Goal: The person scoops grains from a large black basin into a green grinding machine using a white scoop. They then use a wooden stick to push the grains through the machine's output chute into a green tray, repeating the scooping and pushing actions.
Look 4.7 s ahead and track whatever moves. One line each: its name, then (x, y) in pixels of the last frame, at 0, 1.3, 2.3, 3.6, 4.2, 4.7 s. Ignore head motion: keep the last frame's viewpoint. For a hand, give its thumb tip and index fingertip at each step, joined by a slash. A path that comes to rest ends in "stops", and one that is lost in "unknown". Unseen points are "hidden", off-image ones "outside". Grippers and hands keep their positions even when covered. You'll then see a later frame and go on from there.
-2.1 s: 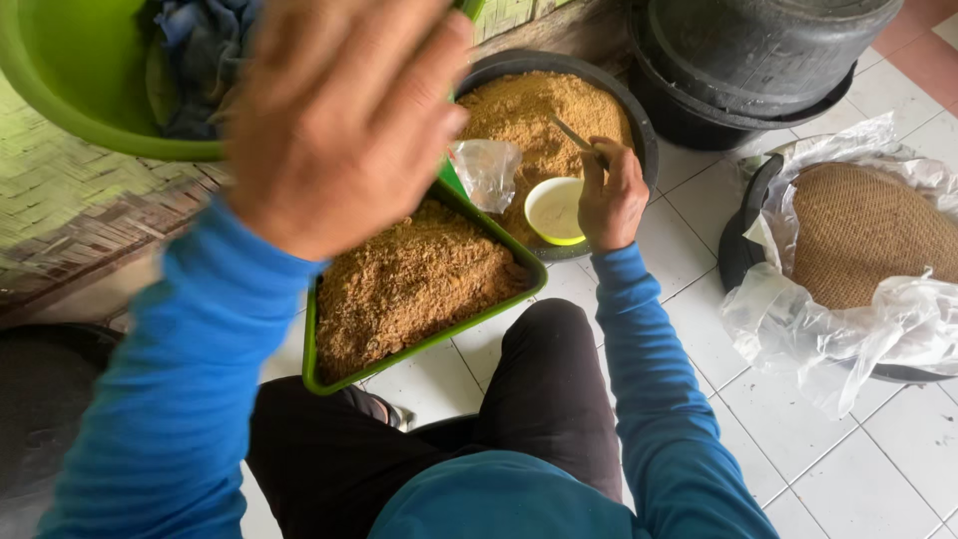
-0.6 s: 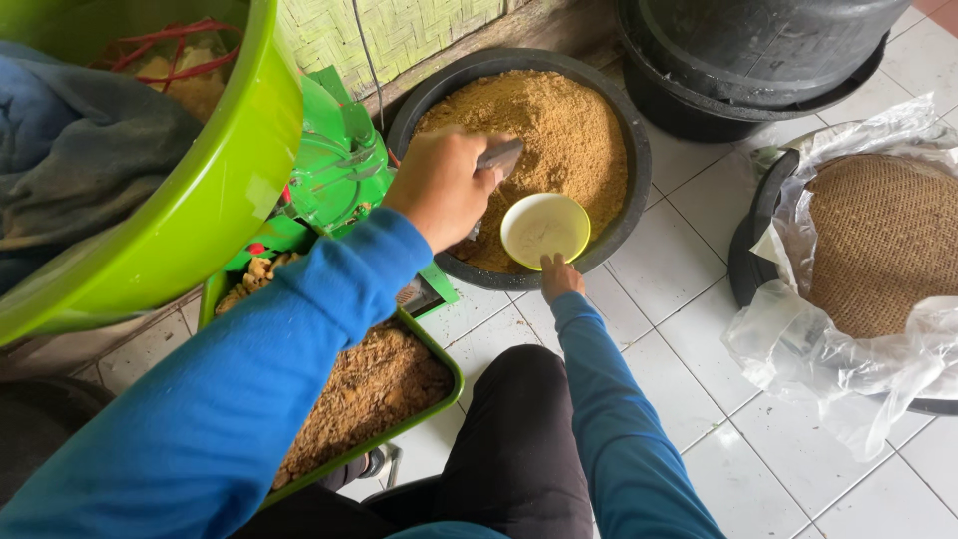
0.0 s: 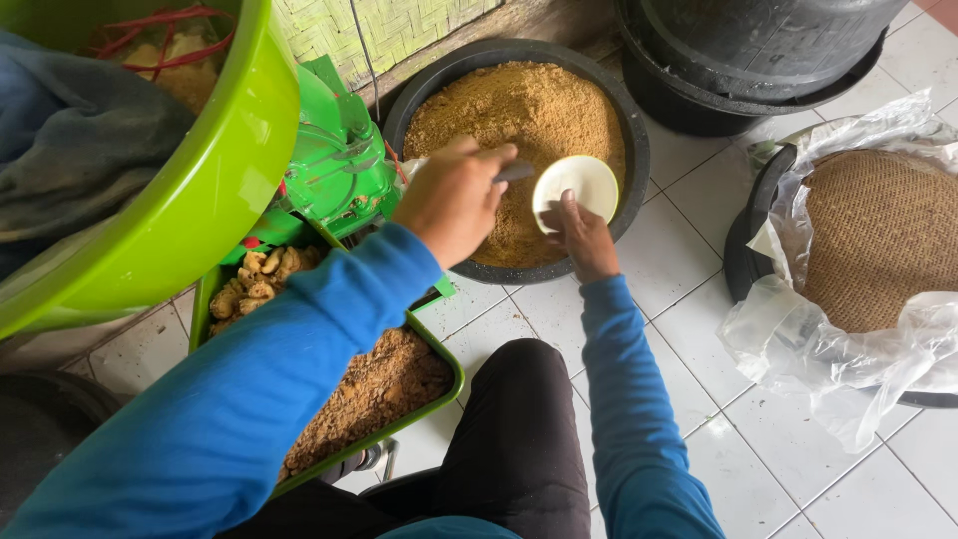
flat wooden stick: (506, 174) (552, 255) (528, 259) hidden hidden hidden
small white and lime scoop bowl: (576, 195) (568, 212) stops
left hand: (501, 182)/(511, 151) (268, 444)/(225, 383) (205, 255)/(201, 245) (215, 247)/(225, 237) (210, 237)/(200, 227) (198, 239)/(179, 227)
right hand: (569, 198)/(550, 207) (568, 311)/(570, 293) (561, 301)/(569, 283) (314, 203)/(291, 189) (242, 247)/(224, 227) (276, 227)/(275, 204)

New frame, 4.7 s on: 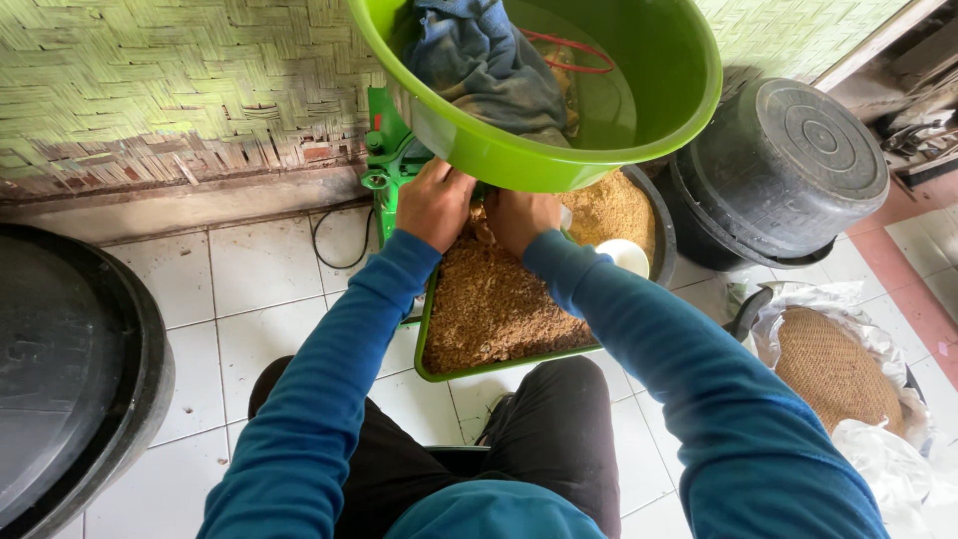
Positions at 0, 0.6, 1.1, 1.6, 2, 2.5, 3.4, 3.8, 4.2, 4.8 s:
flat wooden stick: hidden hidden hidden (571, 300) (571, 300) (574, 299) (572, 295) (582, 282) (767, 306) (622, 298)
left hand: (471, 177)/(471, 164) (464, 170)/(456, 172) (506, 237)/(503, 230) (509, 242)/(492, 223) (522, 235)/(500, 230) (514, 242)/(500, 216) (527, 340)/(493, 285) (509, 330)/(491, 280) (509, 336)/(485, 276) (512, 345)/(481, 279)
right hand: (493, 191)/(497, 176) (496, 192)/(503, 180) (618, 243)/(622, 233) (613, 341)/(636, 337) (609, 322)/(625, 326) (597, 315)/(619, 316) (611, 304)/(621, 295) (604, 287)/(624, 286) (892, 381)/(892, 369) (661, 347)/(706, 345)

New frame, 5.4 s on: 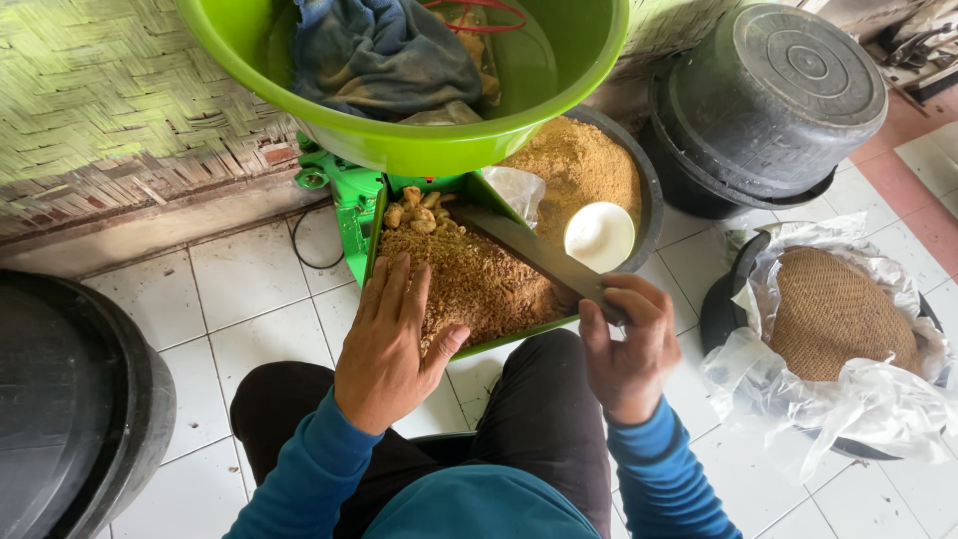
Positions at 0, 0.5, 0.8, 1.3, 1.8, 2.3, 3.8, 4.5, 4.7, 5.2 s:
flat wooden stick: (539, 258) (527, 253) (574, 271) (600, 286) (561, 257) (588, 253) (572, 266) (605, 263) (650, 265) (590, 260)
left hand: (465, 330)/(419, 266) (463, 331)/(418, 266) (459, 321)/(413, 261) (446, 208)/(443, 194) (413, 218)/(424, 217) (415, 221)/(440, 215) stops
right hand: (590, 303)/(624, 297) (567, 310)/(597, 301) (632, 325)/(669, 317) (641, 338)/(690, 329) (590, 307)/(628, 291) (636, 317)/(672, 306) (613, 320)/(644, 299) (632, 332)/(700, 300) (676, 306)/(747, 283) (622, 296)/(659, 284)

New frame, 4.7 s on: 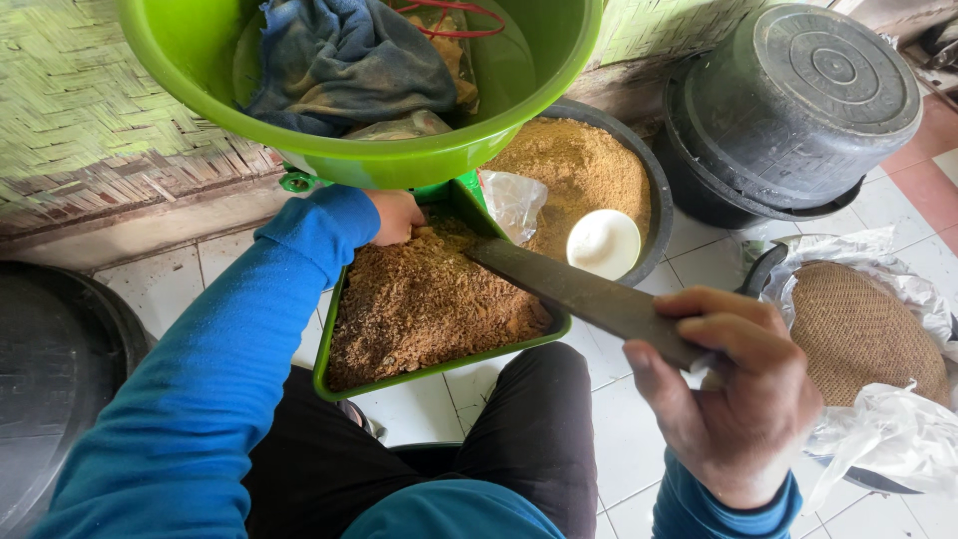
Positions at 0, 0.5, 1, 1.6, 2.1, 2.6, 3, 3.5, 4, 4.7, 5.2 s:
flat wooden stick: (584, 296) (540, 283) (525, 282) (499, 255) (516, 277) (495, 253) (497, 263) (488, 252) (575, 295) (519, 274) (492, 261)
right hand: (620, 339)/(695, 318) (576, 321)/(615, 310) (561, 328)/(605, 318) (535, 319)/(568, 304) (552, 324)/(583, 313) (534, 310)/(554, 294) (528, 319)/(550, 303) (523, 312)/(532, 294) (646, 338)/(664, 337) (574, 333)/(589, 323) (538, 331)/(550, 314)

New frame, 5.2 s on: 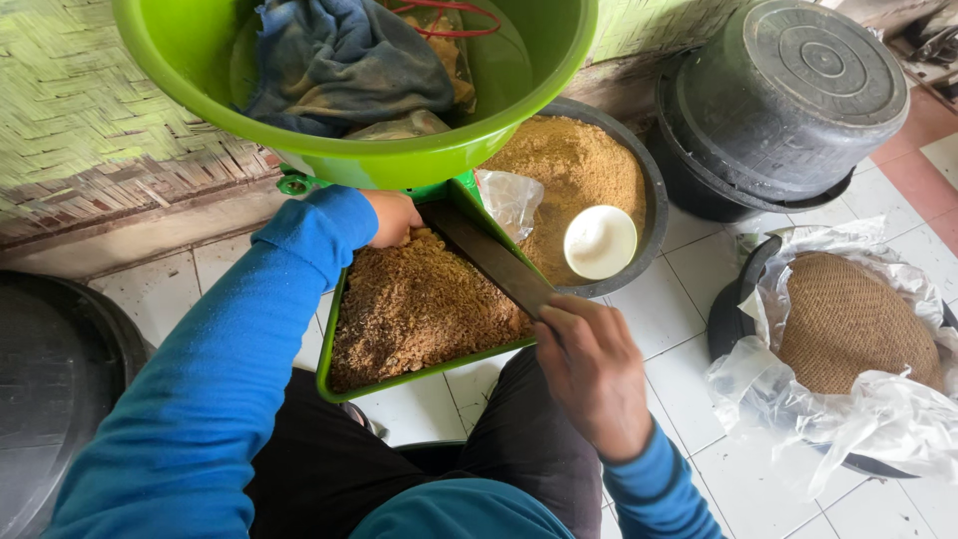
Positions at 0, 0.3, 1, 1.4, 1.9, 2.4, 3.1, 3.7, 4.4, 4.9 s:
flat wooden stick: (493, 260) (483, 252) (489, 260) (565, 295) (564, 289) (519, 281) (479, 262) (481, 262) (500, 271) (478, 259)
right hand: (540, 329)/(551, 312) (517, 313)/(519, 292) (535, 327)/(537, 300) (647, 354)/(658, 341) (637, 336)/(661, 328) (576, 346)/(581, 327) (515, 326)/(521, 309) (514, 325)/(518, 305) (546, 335)/(552, 314) (515, 324)/(520, 306)

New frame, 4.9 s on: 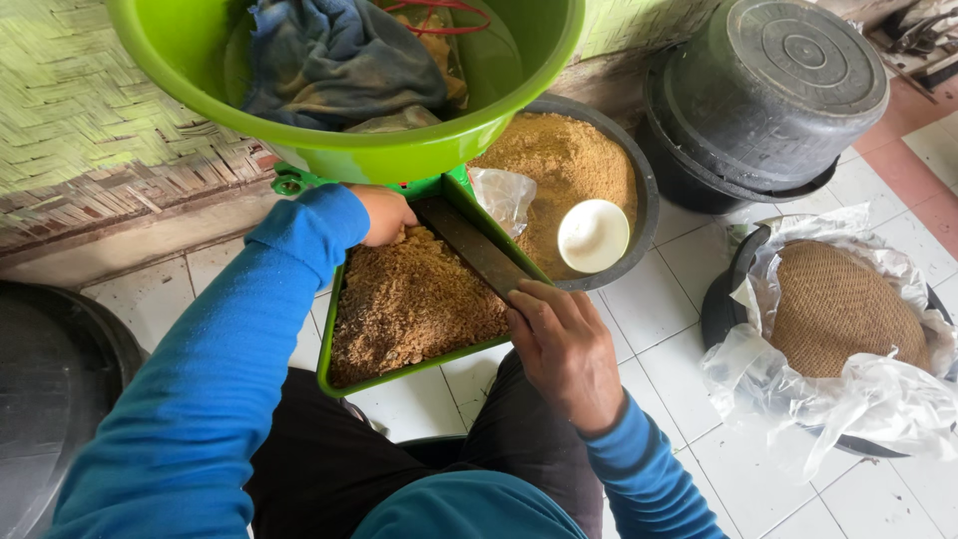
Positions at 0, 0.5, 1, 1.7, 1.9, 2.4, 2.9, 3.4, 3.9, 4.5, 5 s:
flat wooden stick: (474, 252) (482, 250) (542, 279) (564, 291) (542, 274) (518, 263) (519, 276) (502, 264) (485, 256) (502, 262) (516, 267)
right hand: (513, 315)/(518, 297) (516, 309)/(520, 289) (604, 323)/(616, 318) (644, 340)/(658, 333) (600, 320)/(618, 317) (574, 319)/(585, 306) (576, 331)/(593, 324) (554, 323)/(566, 313) (525, 321)/(531, 303) (555, 324)/(558, 303) (571, 333)/(572, 309)

